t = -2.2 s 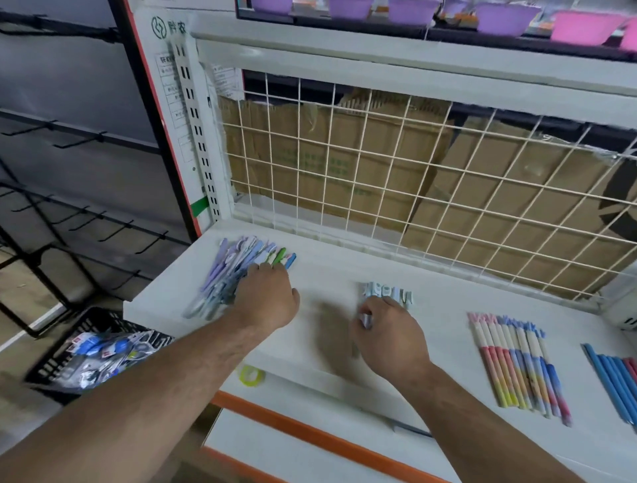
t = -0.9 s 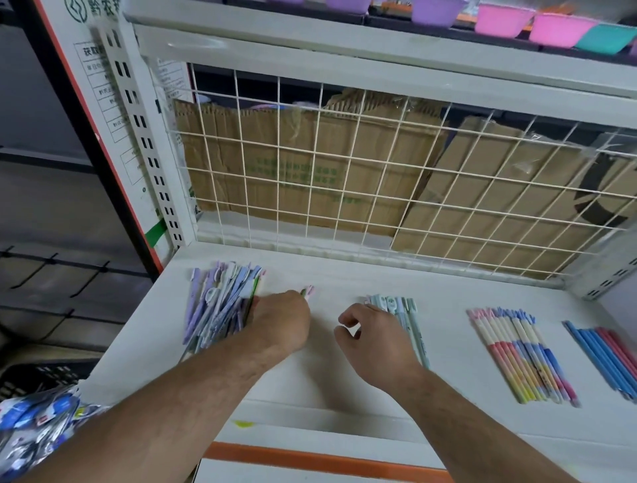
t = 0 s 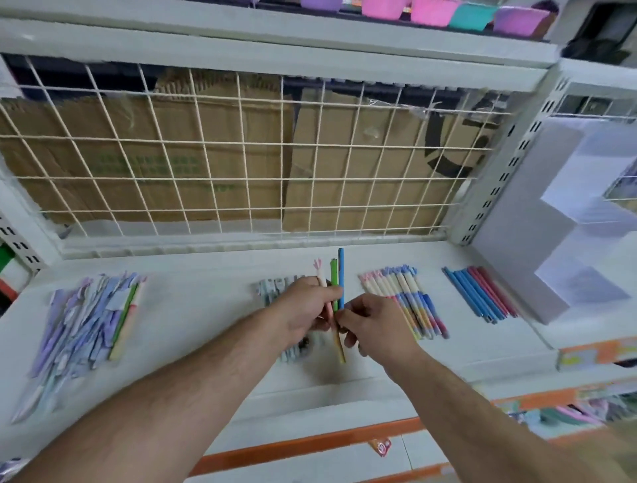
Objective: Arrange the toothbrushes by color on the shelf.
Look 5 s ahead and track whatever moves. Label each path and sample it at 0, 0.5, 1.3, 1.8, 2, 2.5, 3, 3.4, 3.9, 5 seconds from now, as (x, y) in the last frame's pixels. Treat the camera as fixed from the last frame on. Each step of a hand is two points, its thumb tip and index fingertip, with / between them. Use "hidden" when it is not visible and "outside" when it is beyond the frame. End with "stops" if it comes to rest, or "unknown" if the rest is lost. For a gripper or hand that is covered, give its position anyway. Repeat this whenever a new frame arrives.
solid blue pen: (341, 280) (452, 289) (465, 288) stops
solid green pen: (334, 287) (423, 294) (431, 283) (451, 287) (456, 288) stops
pink and yellow gradient pen: (331, 315) (433, 317) (438, 302) (435, 306) (432, 304) (429, 298) (395, 306) (391, 303) (391, 303) hidden
left hand: (338, 291)/(337, 297) (434, 293)/(433, 297) (447, 283)/(444, 287) (441, 284)/(438, 292) (437, 285)/(437, 289) (432, 290)/(432, 289) (382, 299)/(375, 293) (375, 307)/(373, 302) (374, 315)/(371, 309) (342, 324)/(337, 319)
right hand: (341, 314)/(341, 318) (466, 314)/(466, 316) (454, 294)/(458, 305) (465, 298)/(466, 299) (468, 294)/(474, 298) (437, 298)/(445, 305) (404, 297)/(408, 302) (397, 296)/(405, 301) (403, 296)/(411, 300) (363, 321)/(363, 310)

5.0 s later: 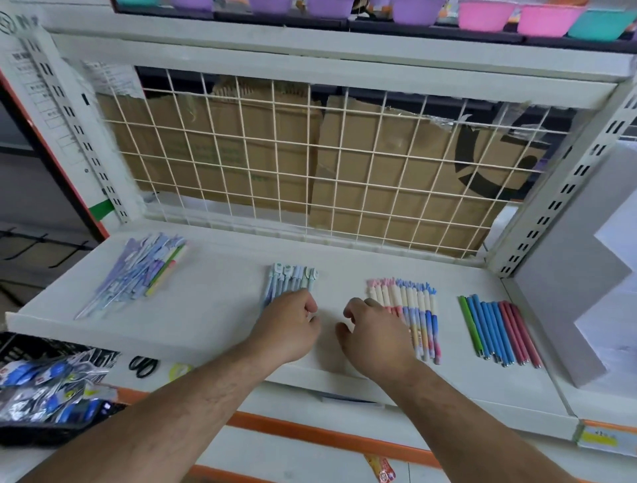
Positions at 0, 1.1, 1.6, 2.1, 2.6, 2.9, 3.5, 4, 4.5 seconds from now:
solid green pen: (165, 267) hidden hidden (203, 258) (255, 257) (314, 273) (463, 322) stops
cream and purple gradient pen: hidden hidden hidden (171, 267) (209, 294) (277, 315) (431, 338) (434, 325) (396, 297)
pink and yellow gradient pen: (165, 273) hidden (192, 252) (195, 236) (235, 256) (296, 270) (408, 311) (410, 303) (373, 293)
pair of pale blue pens: hidden (159, 291) (199, 260) (195, 249) (235, 271) (293, 284) (399, 316) (399, 304) (361, 300)
left hand: (317, 314)/(315, 309) (162, 275)/(164, 255) (171, 274)/(175, 272) (197, 253)/(195, 266) (251, 273)/(245, 279) (309, 288)/(302, 296) (420, 313)/(425, 325) (419, 303)/(427, 314) (385, 295)/(390, 304)
right hand: (338, 317)/(345, 308) (196, 273)/(204, 270) (200, 274)/(207, 273) (209, 274)/(216, 280) (244, 288)/(248, 295) (302, 307)/(309, 311) (476, 343)/(476, 340) (459, 319)/(455, 325) (394, 317)/(395, 321)

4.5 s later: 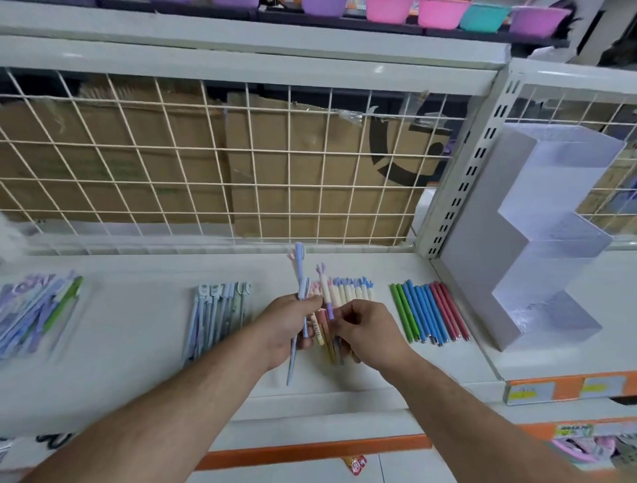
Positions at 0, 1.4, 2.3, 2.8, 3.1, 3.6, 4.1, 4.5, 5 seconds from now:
cream and purple gradient pen: (328, 305) (293, 318) stops
pink and yellow gradient pen: (309, 302) (302, 320) (321, 347) hidden hidden hidden hidden hidden hidden
pair of pale blue pens: (298, 311) (265, 330) (278, 329) (245, 335) (225, 322) (218, 320) (214, 316) (214, 313) (215, 309)
left hand: (322, 301)/(328, 309) (284, 317)/(293, 337) (288, 331)/(297, 339) (247, 303)/(255, 312) (219, 306)/(218, 316) (199, 317)/(202, 310) (181, 330)/(180, 315) (132, 340)/(129, 324) (66, 321)/(39, 326)
right hand: (333, 321)/(335, 326) (311, 305)/(312, 314) (287, 299)/(288, 307) (235, 335)/(245, 325) (223, 324)/(230, 317) (223, 315)/(228, 317) (223, 325)/(224, 318) (174, 340)/(177, 320) (100, 325)/(109, 307)

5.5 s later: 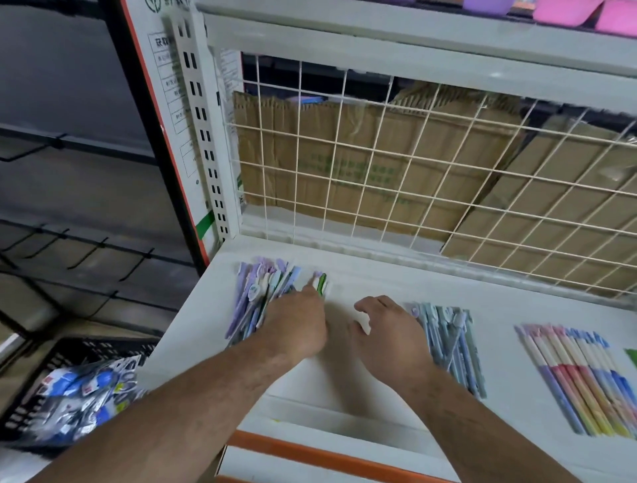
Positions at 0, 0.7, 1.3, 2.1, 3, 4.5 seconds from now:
solid green pen: (321, 285) (338, 281) (354, 277) (449, 293) outside outside
lavender pen: hidden hidden (307, 312) (459, 304) (600, 337) (490, 352)
cream and purple gradient pen: (314, 282) (330, 295) (361, 298) (468, 311) (621, 354) (479, 337)
clear white pen: hidden hidden (341, 276) (433, 300) (574, 333) (446, 324)
left hand: (313, 315)/(306, 288) (303, 323)/(309, 300) (350, 297)/(352, 310) (448, 312)/(469, 306) (596, 341)/(587, 354) (454, 331)/(465, 329)
right hand: (353, 324)/(355, 312) (366, 329)/(364, 318) (409, 354)/(403, 347) (470, 341)/(468, 338) (631, 365)/(634, 372) (479, 352)/(499, 372)

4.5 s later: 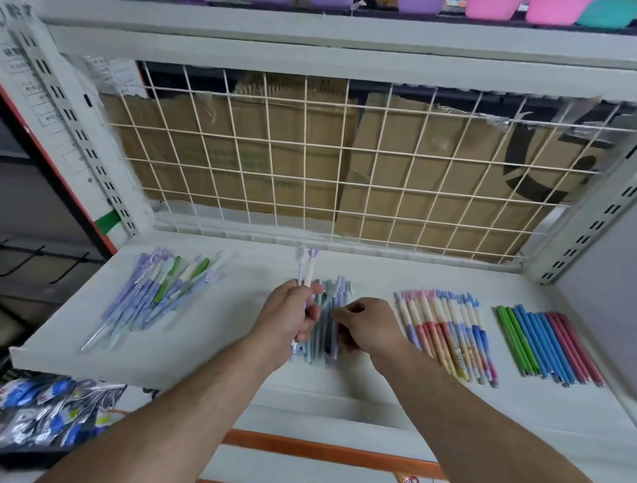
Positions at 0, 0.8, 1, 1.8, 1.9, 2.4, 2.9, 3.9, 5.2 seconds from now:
lavender pen: (336, 311) (321, 315) (318, 316) (318, 316) (318, 316) (319, 308) (320, 300) (278, 305) hidden
cream and purple gradient pen: (307, 294) (355, 309) (381, 317) (398, 334) (406, 333) (400, 328) stops
clear white pen: (300, 289) (364, 305) (394, 309) (425, 321) (431, 322) (386, 325) (342, 312) (338, 291) hidden
clear white pen: (204, 279) (204, 279) (204, 279) (204, 279) (204, 279) (204, 279) (204, 279) (204, 279) (211, 267)
pale blue pen with round purple top: (184, 296) (184, 296) (184, 296) (184, 296) (184, 296) (184, 296) (184, 296) (184, 296) (203, 279)
left hand: (307, 294)/(319, 293) (366, 309)/(371, 306) (392, 317)/(398, 317) (394, 323)/(379, 326) (396, 329)/(390, 337) (358, 307)/(355, 301) (309, 311)/(301, 316) (268, 312)/(270, 315) (193, 289)/(182, 281)
right hand: (336, 314)/(342, 328) (358, 318)/(366, 316) (386, 327)/(389, 327) (423, 325)/(426, 326) (429, 327)/(431, 327) (388, 328)/(389, 329) (345, 317)/(345, 319) (301, 314)/(298, 320) (232, 299)/(240, 287)

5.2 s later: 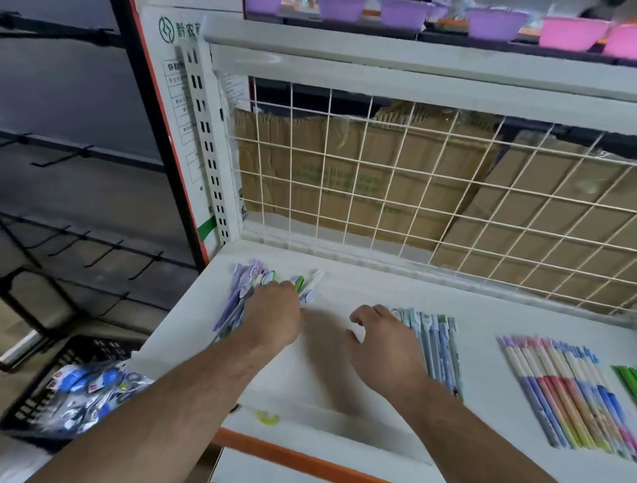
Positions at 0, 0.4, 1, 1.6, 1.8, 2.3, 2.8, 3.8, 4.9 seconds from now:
solid green pen: (299, 285) (314, 285) (364, 307) (432, 337) (472, 355) (519, 356) (595, 381) outside outside
clear white pen: (309, 286) (319, 282) (337, 281) (404, 311) (436, 330) (483, 331) (528, 343) (555, 351) (427, 318)
pale blue pen with round purple top: (304, 299) (288, 336) (312, 318) (421, 348) (461, 366) (505, 366) (559, 391) (599, 400) (471, 358)
left hand: (296, 308)/(284, 298) (296, 304)/(297, 296) (318, 301)/(315, 301) (430, 331)/(438, 339) (467, 354)/(472, 362) (512, 357)/(521, 367) (564, 368)/(568, 374) (605, 376)/(608, 381) (445, 342)/(451, 342)
right hand: (346, 326)/(349, 314) (340, 321)/(343, 314) (348, 328)/(350, 330) (428, 385)/(430, 400) (467, 395)/(465, 412) (520, 385)/(528, 405) (600, 414)/(606, 426) (629, 404)/outside (474, 367)/(478, 371)

